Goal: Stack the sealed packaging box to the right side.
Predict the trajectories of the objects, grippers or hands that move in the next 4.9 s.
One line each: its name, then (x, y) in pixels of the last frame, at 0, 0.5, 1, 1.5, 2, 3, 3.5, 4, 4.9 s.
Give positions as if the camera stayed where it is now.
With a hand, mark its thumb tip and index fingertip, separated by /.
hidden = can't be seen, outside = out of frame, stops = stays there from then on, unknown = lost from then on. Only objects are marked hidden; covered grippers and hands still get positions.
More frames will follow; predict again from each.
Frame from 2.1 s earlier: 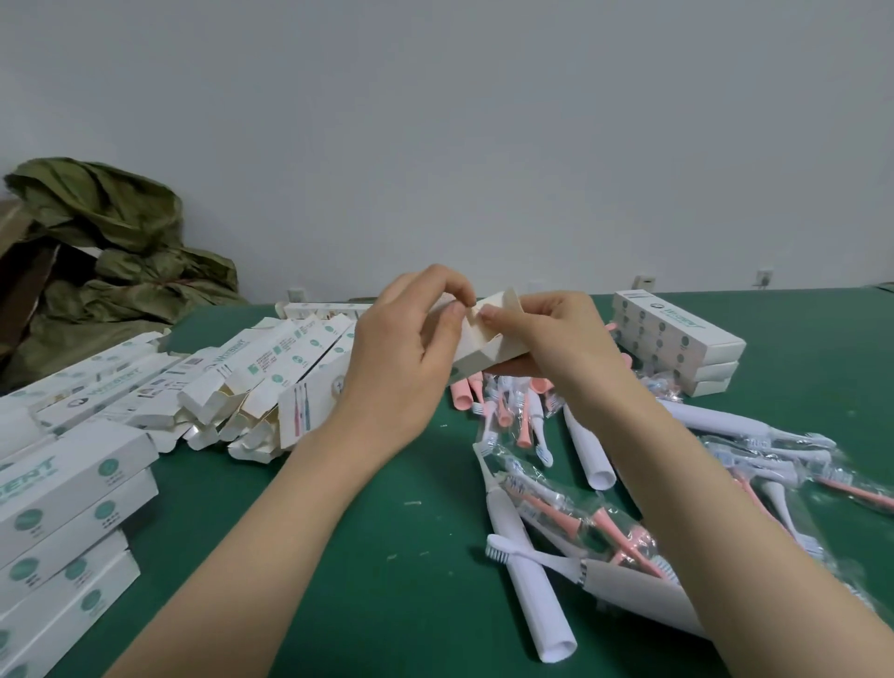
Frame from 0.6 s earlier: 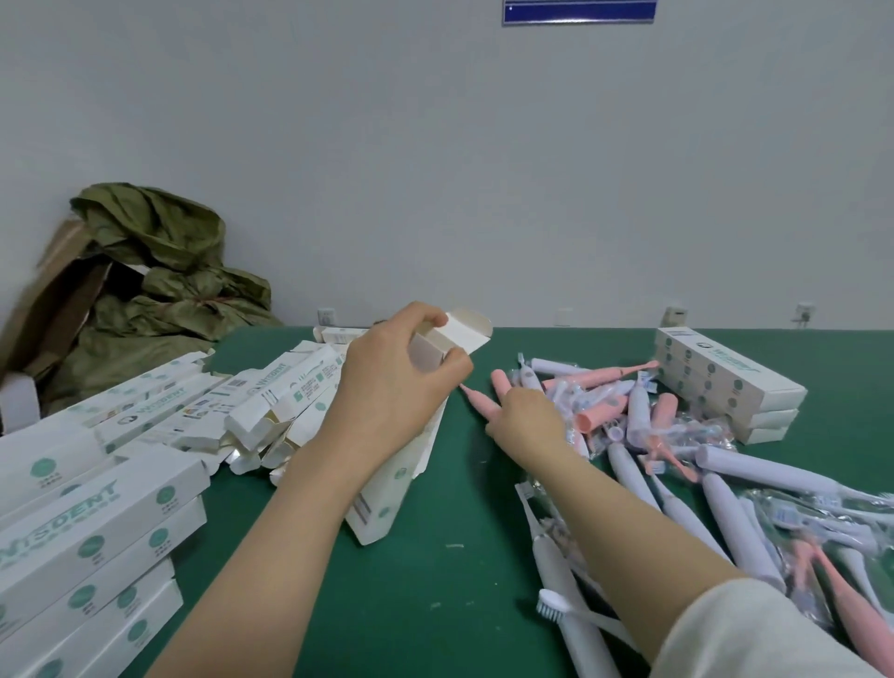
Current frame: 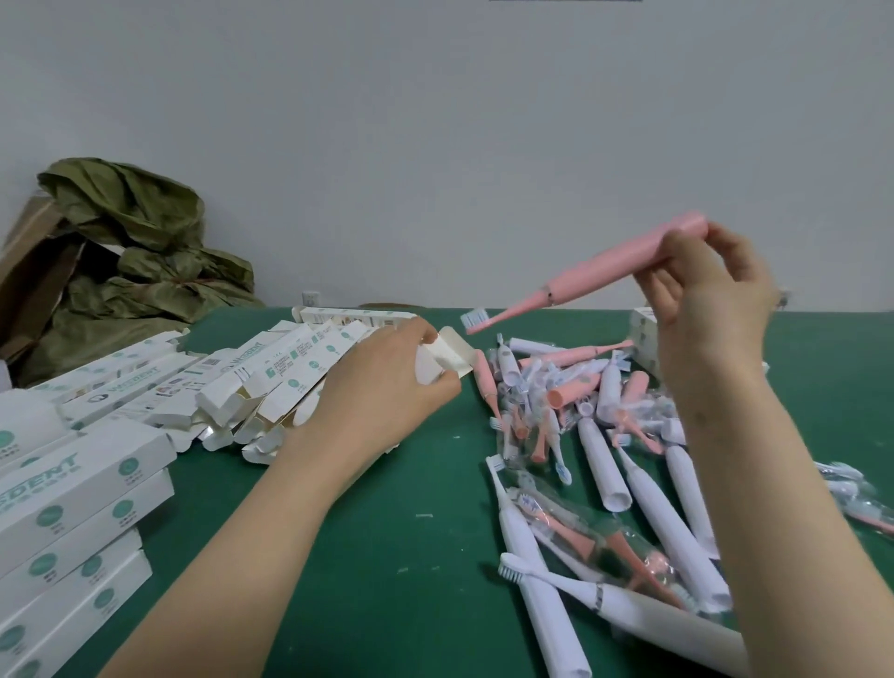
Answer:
white toothbrush box: (384, 389) (407, 426) (408, 421) (415, 414) (422, 413) (424, 411) (404, 409) (409, 410) (436, 407)
pink electric toothbrush: (594, 271) (468, 326) (463, 337) (458, 347) hidden hidden (454, 343) (460, 349) hidden
wrapped pink brush head: hidden hidden (547, 404) (566, 350) (515, 315) (488, 365) hidden hidden hidden
wrapped pink brush head: hidden hidden hidden hidden (508, 436) (508, 436) (505, 434) (534, 395) (505, 334)
left hand: (449, 364)/(435, 328) (484, 349)/(469, 335) (482, 363)/(464, 315) (482, 363)/(466, 306) (504, 370)/(472, 294) (506, 388)/(477, 295) (489, 355)/(439, 280) (489, 362)/(454, 288) (517, 389)/(494, 319)
right hand: (666, 238)/(689, 221) (476, 297)/(482, 282) (535, 399)/(554, 421) (552, 345)/(549, 362) (513, 305)/(540, 277) (485, 334)/(465, 347) (527, 449)/(503, 438) (537, 400)/(530, 392) (498, 352)/(491, 343)

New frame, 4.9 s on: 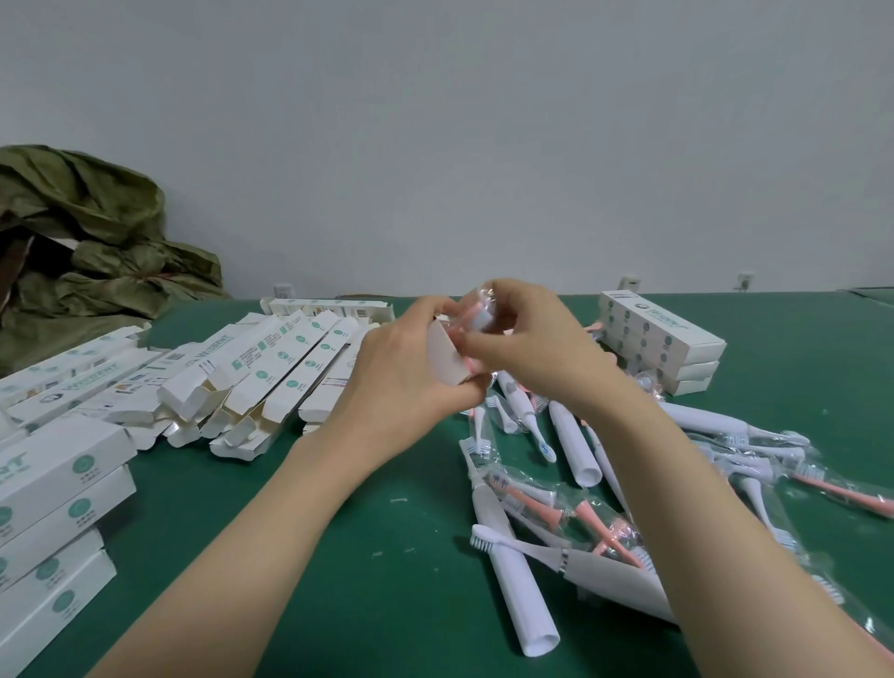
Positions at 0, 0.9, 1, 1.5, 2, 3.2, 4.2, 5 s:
white toothbrush box: (405, 391) (418, 393) (419, 394) (408, 400) (408, 387) (392, 367) (405, 336) (682, 303)
left hand: (485, 370)/(461, 302) (494, 334)/(444, 265) (498, 351)/(435, 250) (496, 333)/(454, 286) (468, 323)/(445, 285) (470, 350)/(435, 295) (452, 381)/(442, 279) (436, 434)/(434, 420)
right hand: (464, 334)/(458, 325) (471, 286)/(472, 307) (479, 283)/(501, 331) (472, 258)/(470, 323) (464, 301)/(434, 315) (473, 299)/(438, 276) (465, 364)/(463, 298) (687, 334)/(725, 327)

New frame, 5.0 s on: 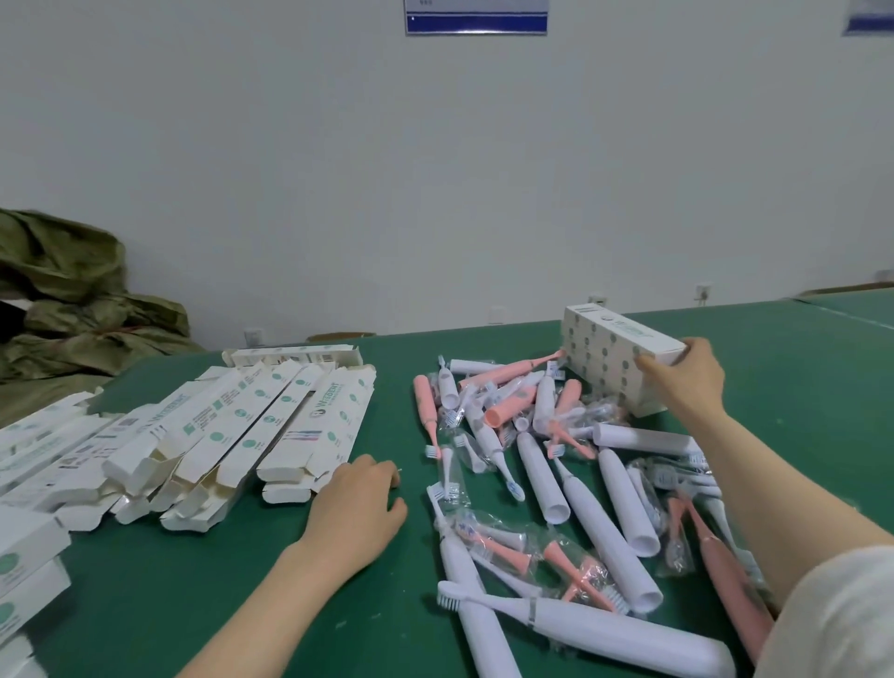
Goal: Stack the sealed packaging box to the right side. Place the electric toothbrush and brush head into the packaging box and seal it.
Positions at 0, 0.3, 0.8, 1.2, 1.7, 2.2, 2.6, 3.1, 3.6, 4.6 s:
white toothbrush box: (328, 424) (322, 425) (304, 434) (349, 377) (332, 385) (315, 395) (309, 403) (320, 405) (313, 392) (302, 399)
left hand: (402, 482)/(400, 467) (373, 452)/(362, 411) (338, 442)/(333, 426) (347, 377)/(354, 339) (373, 371)/(345, 294) (372, 373)/(363, 317) (369, 347)/(354, 331) (390, 391)/(371, 336) (388, 357)/(343, 308) (393, 396)/(399, 324)
right hand: (641, 357)/(676, 348) (659, 337)/(708, 331) (491, 392)/(481, 383) (365, 426)/(368, 334) (320, 425)/(336, 381) (385, 299)/(340, 323) (365, 330)/(333, 347) (372, 343)/(359, 324) (390, 317)/(372, 291) (426, 307)/(411, 351)

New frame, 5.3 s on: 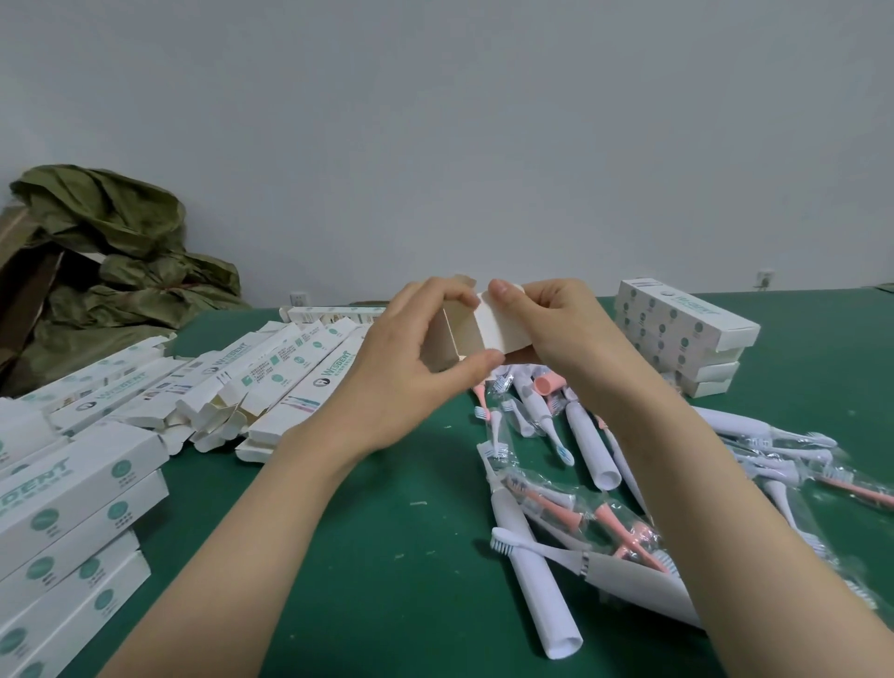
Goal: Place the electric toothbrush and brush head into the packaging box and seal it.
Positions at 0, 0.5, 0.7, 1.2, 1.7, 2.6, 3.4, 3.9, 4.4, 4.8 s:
white toothbrush box: (419, 350) (381, 357) (375, 363) (380, 360) (337, 389) (382, 399) (397, 402) (396, 400) (390, 400) (386, 399)
white electric toothbrush: (536, 405) (536, 403) (533, 414) (531, 403) (549, 246) hidden hidden hidden hidden hidden
wrapped white brush head: (517, 419) (517, 419) (517, 419) (517, 419) (517, 419) (501, 436) (490, 303) (464, 320) hidden hidden
left hand: (498, 354)/(485, 308) (437, 330)/(426, 285) (437, 329)/(426, 288) (440, 330)/(429, 283) (428, 337)/(409, 295) (450, 334)/(425, 295) (485, 356)/(454, 298) (488, 365)/(459, 296) (465, 357)/(440, 293) (467, 346)/(428, 285)
right hand: (489, 281)/(476, 321) (550, 385)/(552, 387) (537, 410)/(539, 407) (506, 379)/(528, 393) (574, 221)/(564, 233) (499, 439)/(518, 443) (478, 308)/(494, 287) (452, 323)/(451, 275) (440, 340)/(423, 373) (483, 427)/(496, 444)

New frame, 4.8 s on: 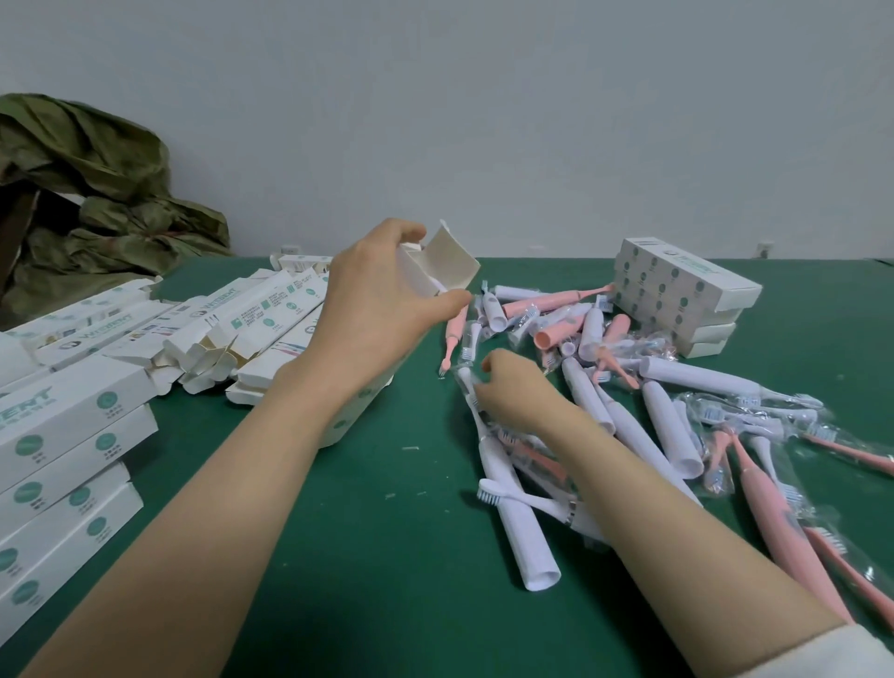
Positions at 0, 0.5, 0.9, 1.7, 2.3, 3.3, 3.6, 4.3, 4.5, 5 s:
white toothbrush box: (380, 343) (386, 344) (392, 344) (401, 345) (406, 344) (412, 348) (416, 330) (418, 276) (524, 224) (720, 242)
wrapped white brush head: (475, 389) (491, 366) (467, 289) (476, 269) hidden hidden hidden hidden hidden hidden
left hand: (466, 290)/(427, 224) (471, 298)/(435, 233) (474, 304)/(441, 239) (495, 322)/(468, 260) (497, 308)/(474, 242) (469, 350)/(431, 267) (454, 339)/(453, 294) (431, 314)/(418, 226) (437, 315)/(431, 270) (498, 393)/(489, 403)
right hand: (477, 378)/(489, 394) (497, 361)/(487, 370) (477, 283)/(458, 260) (493, 268)/(485, 220) (495, 270)/(485, 235) (493, 272)/(483, 303) (488, 260)/(470, 258) (467, 307)/(467, 234) (563, 271)/(589, 217) (731, 254)/(783, 249)

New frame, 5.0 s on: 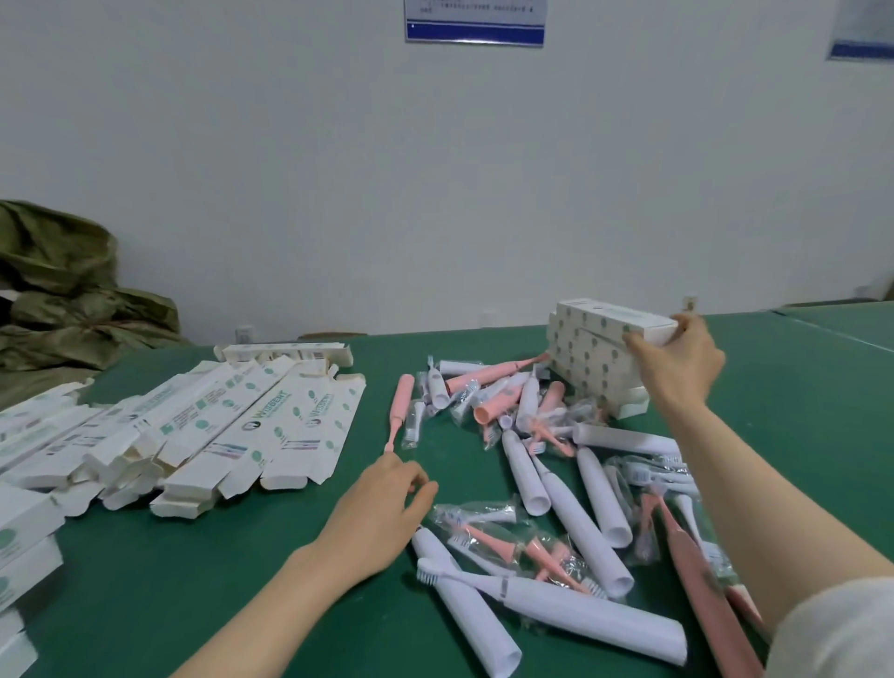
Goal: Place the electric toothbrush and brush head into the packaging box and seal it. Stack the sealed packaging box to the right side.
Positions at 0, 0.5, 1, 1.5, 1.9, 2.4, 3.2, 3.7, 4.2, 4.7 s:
white toothbrush box: (300, 431) (300, 431) (295, 431) (351, 390) (394, 367) (322, 336) (310, 414) (321, 427) (301, 430) (321, 331)
left hand: (436, 476)/(429, 486) (434, 480)/(432, 490) (322, 467)/(293, 438) (317, 364)/(338, 375) (371, 446)/(328, 315) (362, 361)/(326, 305) (404, 389)/(356, 317) (414, 391)/(350, 343) (378, 387)/(338, 329) (256, 287)/(242, 234)
right hand: (631, 326)/(673, 318) (621, 341)/(672, 331) (451, 441)/(443, 431) (395, 380)/(385, 412) (399, 365)/(393, 354) (374, 346)/(343, 364) (373, 316)/(334, 308) (377, 346)/(349, 314) (351, 363)/(329, 314) (424, 358)/(418, 401)

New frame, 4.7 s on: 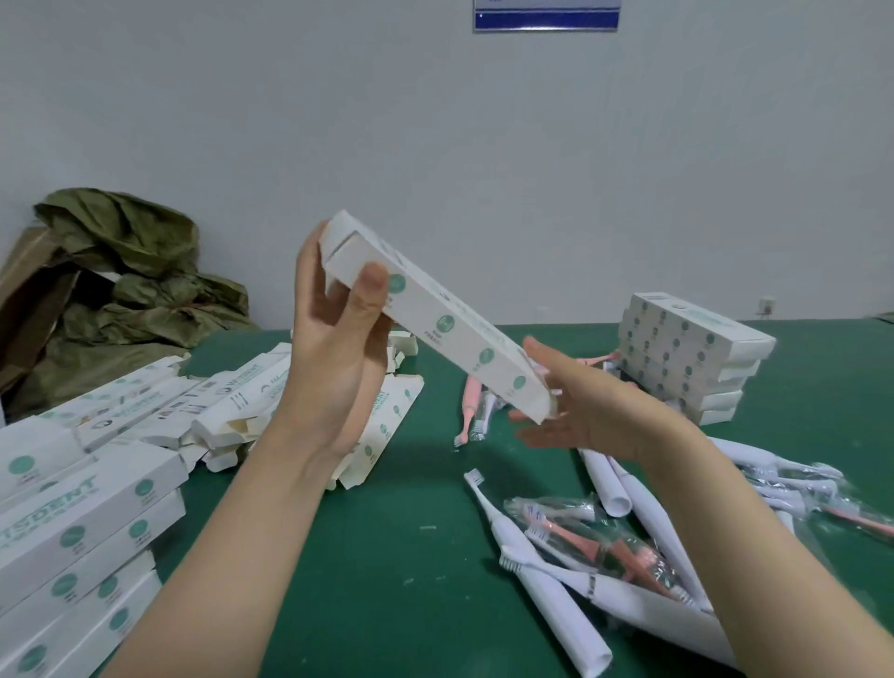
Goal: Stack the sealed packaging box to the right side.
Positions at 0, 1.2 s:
white toothbrush box: (436, 316) (438, 367)
left hand: (394, 270)/(365, 220) (504, 357)/(481, 343)
right hand: (514, 348)/(502, 392) (499, 333)/(484, 348)

